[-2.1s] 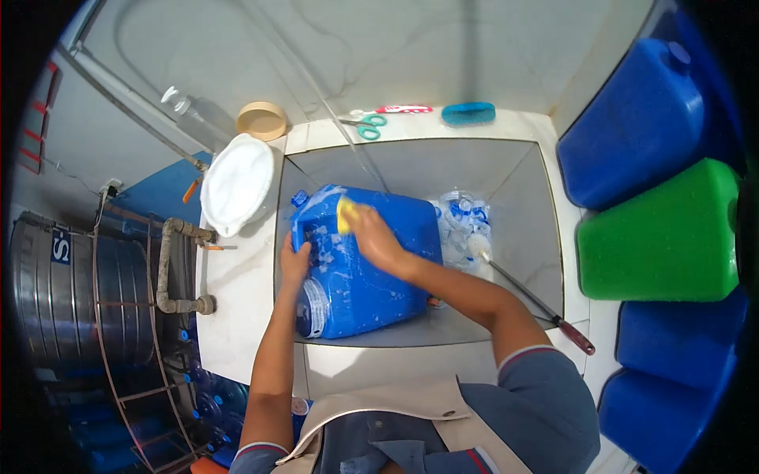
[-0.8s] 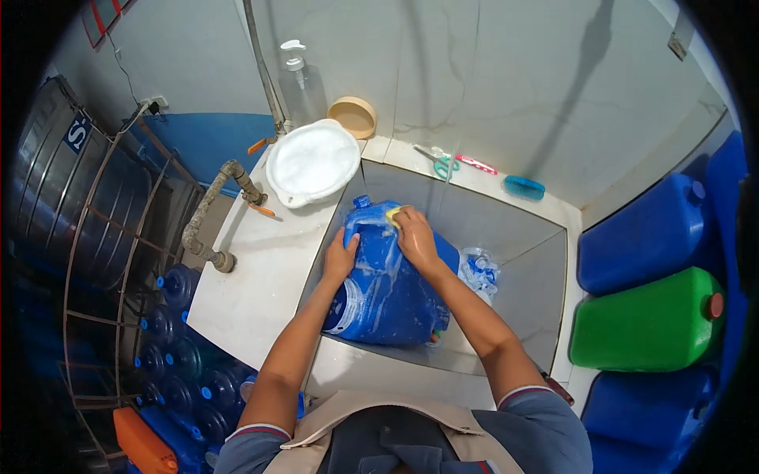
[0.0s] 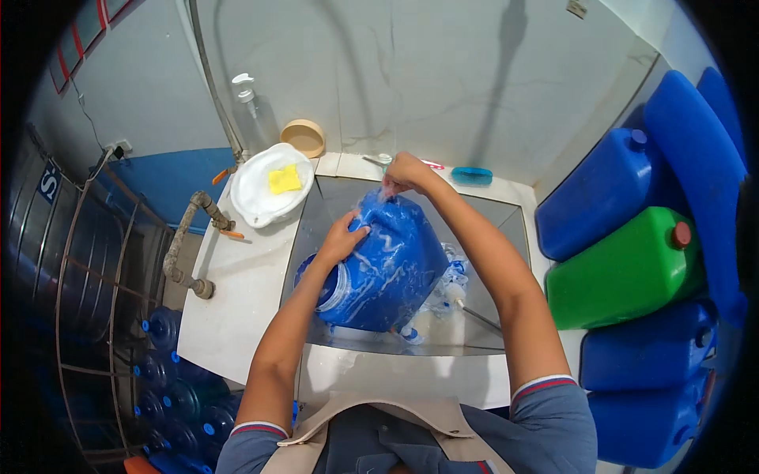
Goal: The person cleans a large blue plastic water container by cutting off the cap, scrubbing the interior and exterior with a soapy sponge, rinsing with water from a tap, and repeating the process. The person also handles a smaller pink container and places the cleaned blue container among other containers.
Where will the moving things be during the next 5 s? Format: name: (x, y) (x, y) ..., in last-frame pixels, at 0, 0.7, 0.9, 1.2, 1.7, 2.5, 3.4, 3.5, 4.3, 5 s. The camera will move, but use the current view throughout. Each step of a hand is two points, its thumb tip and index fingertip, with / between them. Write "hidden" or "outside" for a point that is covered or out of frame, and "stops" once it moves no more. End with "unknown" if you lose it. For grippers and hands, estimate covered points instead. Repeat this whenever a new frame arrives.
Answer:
large blue water container: (377, 267) (403, 269) (399, 266) (394, 266) (377, 271) (405, 251) (393, 260) (386, 262) (413, 251) (432, 278)
small blue cap: hidden hidden (317, 249) (330, 306) (346, 328) (338, 210) hidden hidden hidden hidden
large dark blue lid: (318, 282) (436, 234) (425, 212) (382, 200) (335, 218) (441, 201) (413, 198) (390, 200) (470, 210) (498, 285)
clear printed plastic seal: (339, 288) (432, 259) (422, 235) (389, 221) (353, 229) (438, 217) (413, 218) (392, 218) (450, 224) (490, 271)
left hand: (367, 229)/(361, 213) (395, 221)/(373, 212) (385, 228)/(365, 226) (370, 251)/(363, 253) (351, 264)/(345, 267) (398, 210)/(394, 195) (394, 222)/(380, 211) (373, 230)/(358, 228) (405, 215)/(409, 203) (381, 257)/(370, 246)
right hand: (387, 181)/(386, 185) (386, 164)/(384, 170) (386, 161)/(383, 165) (389, 164)/(385, 169) (390, 167)/(385, 171) (384, 165)/(380, 169) (387, 153)/(384, 158) (386, 152)/(383, 158) (382, 158)/(378, 167) (420, 284)/(434, 271)

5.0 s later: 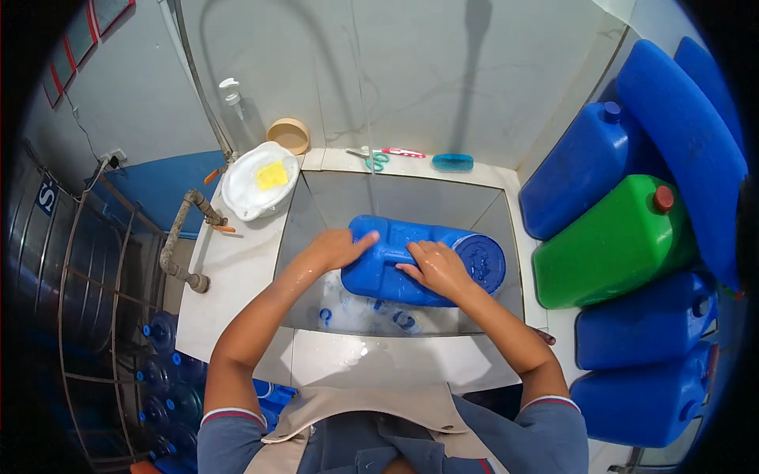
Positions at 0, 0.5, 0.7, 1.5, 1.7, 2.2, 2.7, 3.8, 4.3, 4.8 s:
large blue water container: (415, 261) (438, 293) stops
small blue cap: hidden (351, 235) (346, 226) (388, 231) (381, 217) (379, 201) (370, 198) (370, 207) stops
teal-handled scissors: (371, 159) (371, 159) (371, 159) (371, 164) (398, 169) (403, 235) (388, 227) (384, 196) (403, 196) (378, 197)
large dark blue lid: (479, 262) (515, 295) stops
clear printed plastic seal: (471, 250) (502, 283) (495, 293) stops
left hand: (363, 243)/(353, 233) (367, 233)/(359, 241) (355, 213)/(355, 221) (393, 231)/(389, 228) (386, 223)/(380, 217) (377, 201)/(373, 200) (372, 200)/(370, 198) (377, 216)/(370, 202) (375, 214)/(363, 201) (382, 217)/(376, 211)
right hand: (401, 266)/(415, 252) (446, 302)/(457, 295) (428, 225)/(436, 232) (378, 171)/(380, 169) (401, 178)/(404, 179) (414, 225)/(395, 258) (401, 218)/(380, 245) (383, 207)/(391, 194) (385, 201)/(391, 196) (389, 201)/(396, 192)

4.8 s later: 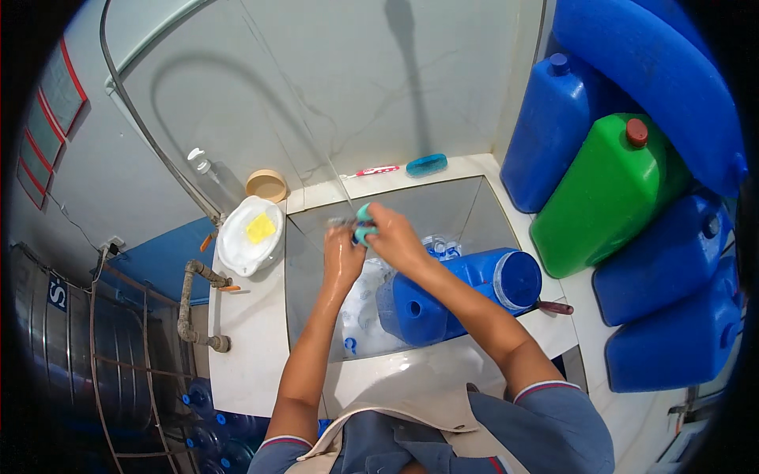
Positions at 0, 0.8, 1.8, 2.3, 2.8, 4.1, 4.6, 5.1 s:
large blue water container: (453, 294) (455, 295) (364, 322) stops
small blue cap: (356, 232) (265, 333) stops
teal-handled scissors: (357, 223) (510, 232) (372, 285) (404, 314) (343, 268) (411, 312) (343, 291) (378, 248)
large dark blue lid: (518, 280) (519, 280) (386, 321) stops
clear printed plastic seal: (498, 282) (499, 282) hidden hidden (414, 317) hidden (415, 312) (415, 316)
left hand: (369, 239)/(362, 235) (258, 324)/(256, 321) (372, 310)/(356, 294) (375, 292)/(376, 282) (390, 336)/(358, 330) (369, 296)/(362, 282) (372, 327)/(380, 335) (344, 301)/(343, 301)
right hand: (370, 223)/(374, 212) (499, 230)/(512, 231) (367, 290)/(379, 279) (392, 307)/(403, 297) (342, 272)/(345, 278) (397, 305)/(409, 289) (338, 302)/(347, 304) (366, 256)/(364, 258)

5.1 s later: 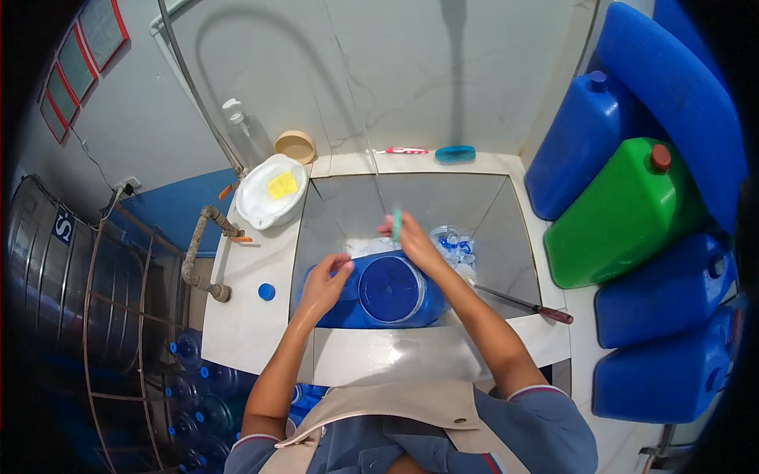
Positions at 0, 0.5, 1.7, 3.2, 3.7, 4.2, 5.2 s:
teal-handled scissors: (396, 222) (377, 245) (387, 258) (408, 164) (444, 197) (374, 156) (380, 158)
large dark blue lid: (390, 289) (389, 290) (351, 234) (367, 224) (302, 199) (328, 234) (319, 226)
clear printed plastic seal: (420, 295) (417, 299) (344, 211) (355, 231) (415, 233) hidden hidden
left hand: (353, 267)/(352, 268) (373, 281)/(362, 286) (350, 222)/(342, 214) (364, 235)/(355, 225) (299, 220)/(288, 211) (316, 229)/(319, 230) (322, 231)/(318, 215)
right hand: (383, 227)/(380, 229) (368, 251)/(375, 245) (396, 246)/(383, 287) (409, 180)/(414, 171) (443, 208)/(452, 204) (389, 163)/(390, 162) (294, 200)/(286, 188)

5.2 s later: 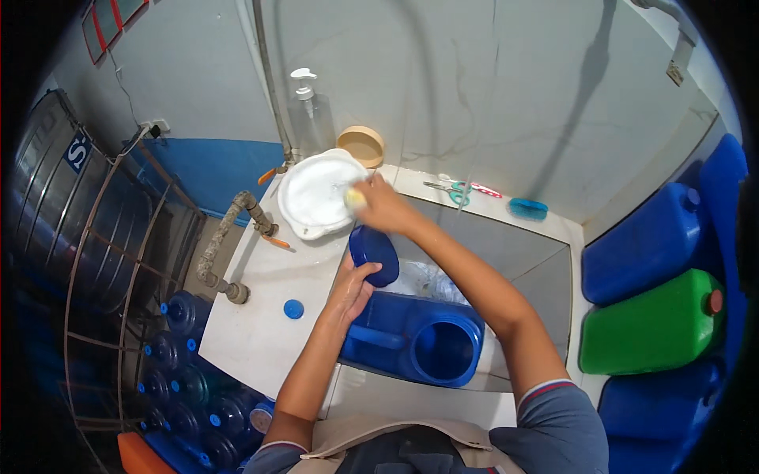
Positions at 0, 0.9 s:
yellow sponge: (355, 198) (403, 234)
large dark blue lid: (374, 255) (394, 236)
left hand: (379, 266)/(376, 241) (380, 223)/(407, 223)
right hand: (350, 215)/(344, 196) (403, 231)/(409, 221)

